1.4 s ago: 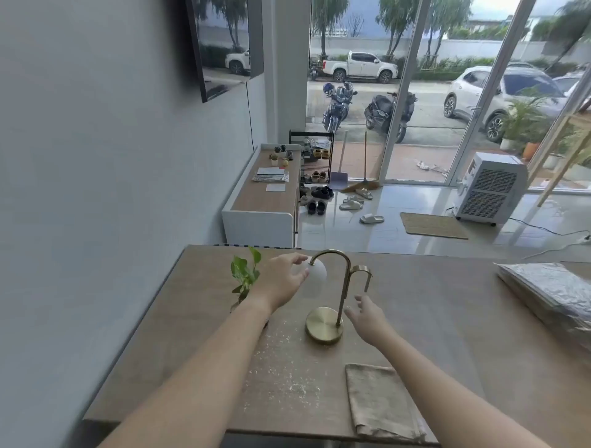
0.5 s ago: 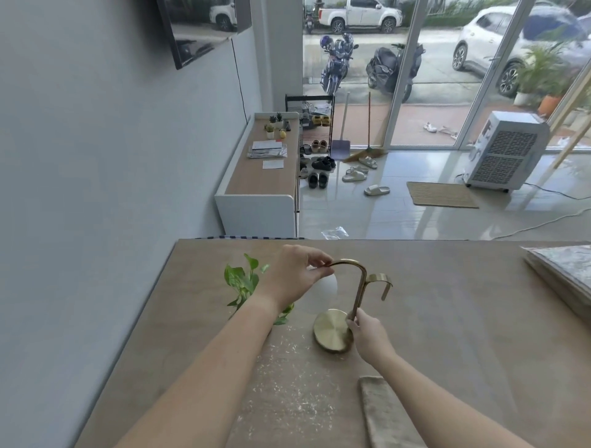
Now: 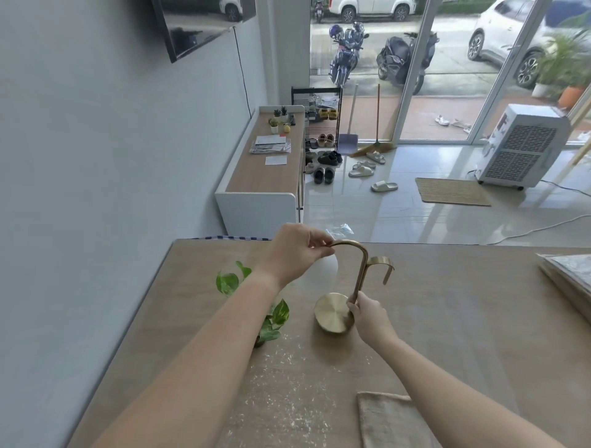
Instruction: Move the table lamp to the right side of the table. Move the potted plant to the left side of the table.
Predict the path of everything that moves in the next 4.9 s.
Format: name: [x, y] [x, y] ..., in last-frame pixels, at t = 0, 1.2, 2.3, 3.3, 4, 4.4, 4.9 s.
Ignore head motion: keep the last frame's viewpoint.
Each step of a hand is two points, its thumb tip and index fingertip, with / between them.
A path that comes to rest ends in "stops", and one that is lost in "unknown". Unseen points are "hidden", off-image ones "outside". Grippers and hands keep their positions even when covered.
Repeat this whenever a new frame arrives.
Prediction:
brass table lamp with white shade: [358, 285] [355, 239] stops
green plant in black pot: [268, 319] [268, 319] [268, 319] [268, 319] [258, 308] [252, 305] [257, 256]
left hand: [332, 252]/[333, 244] [329, 206]/[330, 200] [181, 314]/[191, 312] [216, 330]/[231, 327] [211, 317]/[234, 317] [209, 317]/[231, 314] [211, 258]/[238, 263]
right hand: [353, 302]/[351, 311] [348, 260]/[350, 260] [294, 344]/[286, 333] [274, 333]/[269, 318] [275, 327]/[270, 319] [263, 321]/[265, 312] [272, 263]/[269, 265]

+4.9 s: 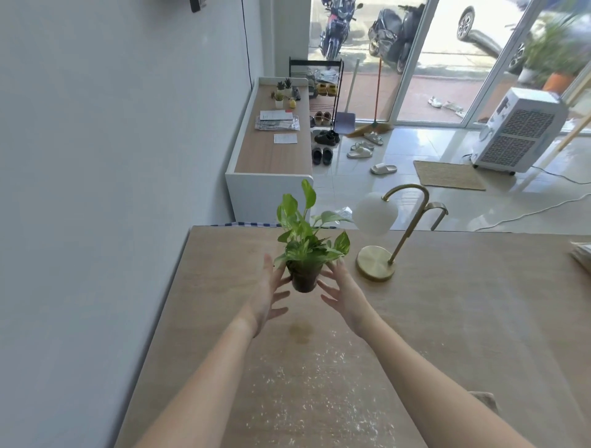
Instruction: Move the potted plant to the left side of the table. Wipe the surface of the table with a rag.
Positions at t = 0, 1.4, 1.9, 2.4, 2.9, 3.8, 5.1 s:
folded beige rag: [484, 401] [484, 401] [484, 401] [482, 441] [448, 379] [518, 378] [477, 345]
left hand: [267, 252]/[287, 256] [266, 301]/[265, 293] [266, 420]/[245, 389] [262, 407]/[239, 381] stops
right hand: [336, 258]/[322, 258] [355, 300]/[352, 287] [435, 409]/[433, 376] [446, 441]/[439, 402] [419, 368]/[415, 341] [487, 360]/[485, 337] [446, 327]/[451, 308]

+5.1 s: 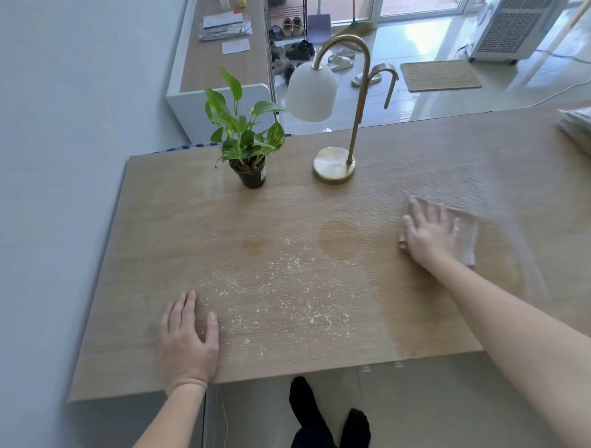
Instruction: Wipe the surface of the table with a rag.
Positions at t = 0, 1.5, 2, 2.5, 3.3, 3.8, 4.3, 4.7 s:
folded beige rag: [440, 232] [400, 218] [398, 221] [419, 242] [379, 274] [387, 274] [408, 277] [391, 326]
right hand: [405, 217]/[412, 198] [364, 204]/[369, 186] [362, 209]/[365, 191] [382, 232]/[382, 210] [343, 262]/[351, 236] [351, 258]/[361, 234] [372, 263]/[381, 239] [357, 339]/[346, 309]

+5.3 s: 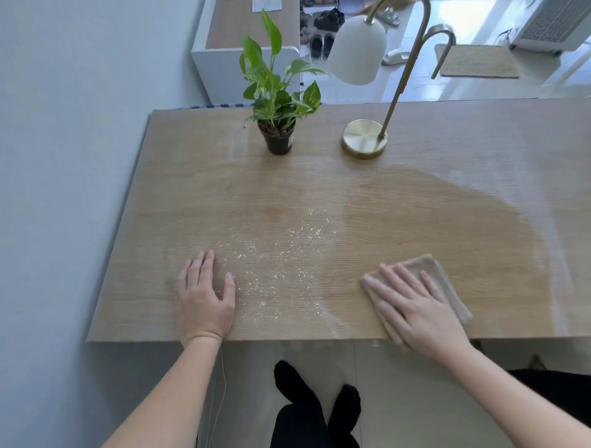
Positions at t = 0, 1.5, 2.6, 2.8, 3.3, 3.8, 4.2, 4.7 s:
folded beige rag: [416, 300] [343, 244] [339, 218] [381, 200] [367, 199] [361, 217] [315, 238] [357, 235]
right hand: [383, 301]/[372, 275] [309, 245]/[306, 217] [307, 217]/[301, 195] [352, 186]/[356, 167] [338, 186]/[343, 167] [330, 216]/[325, 193] [279, 239]/[276, 214] [322, 227]/[326, 204]

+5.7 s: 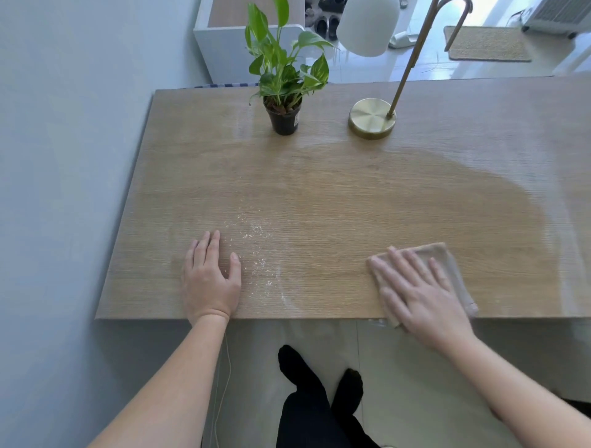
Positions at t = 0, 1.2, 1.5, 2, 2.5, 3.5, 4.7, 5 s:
folded beige rag: [423, 283] [412, 249] [340, 205] [351, 214] [347, 276] [326, 299] [291, 222] [253, 294]
left hand: [231, 254]/[213, 234] [214, 256]/[199, 233] [154, 259]/[142, 238] stops
right hand: [387, 286]/[381, 256] [376, 240]/[377, 213] [305, 193]/[314, 171] [318, 200]/[329, 179] [315, 271]/[316, 241] [289, 300]/[290, 269] [259, 209]/[269, 186] [216, 305]/[213, 274]

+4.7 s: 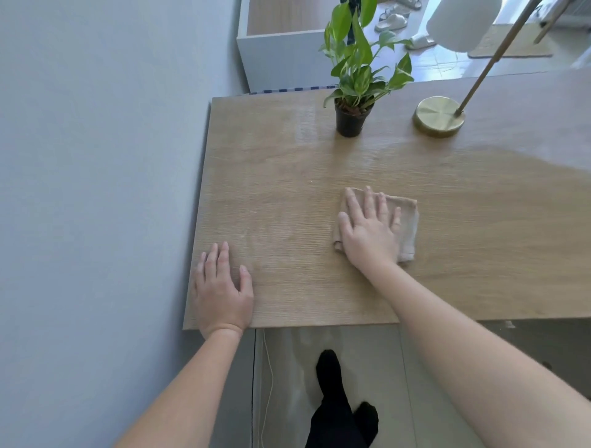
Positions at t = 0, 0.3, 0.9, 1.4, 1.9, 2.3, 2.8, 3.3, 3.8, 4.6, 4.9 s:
folded beige rag: [377, 224] [355, 299] [395, 298] [372, 182] [395, 164] [411, 162] [430, 169] [333, 275] [308, 257] [343, 290] [425, 214]
right hand: [343, 211]/[350, 188] [317, 312]/[309, 280] [357, 304]/[351, 272] [341, 171]/[346, 153] [365, 153]/[369, 137] [379, 148]/[386, 131] [398, 154]/[406, 138] [297, 290]/[285, 262] [272, 258]/[271, 230] [307, 300]/[301, 269] [390, 197]/[397, 176]

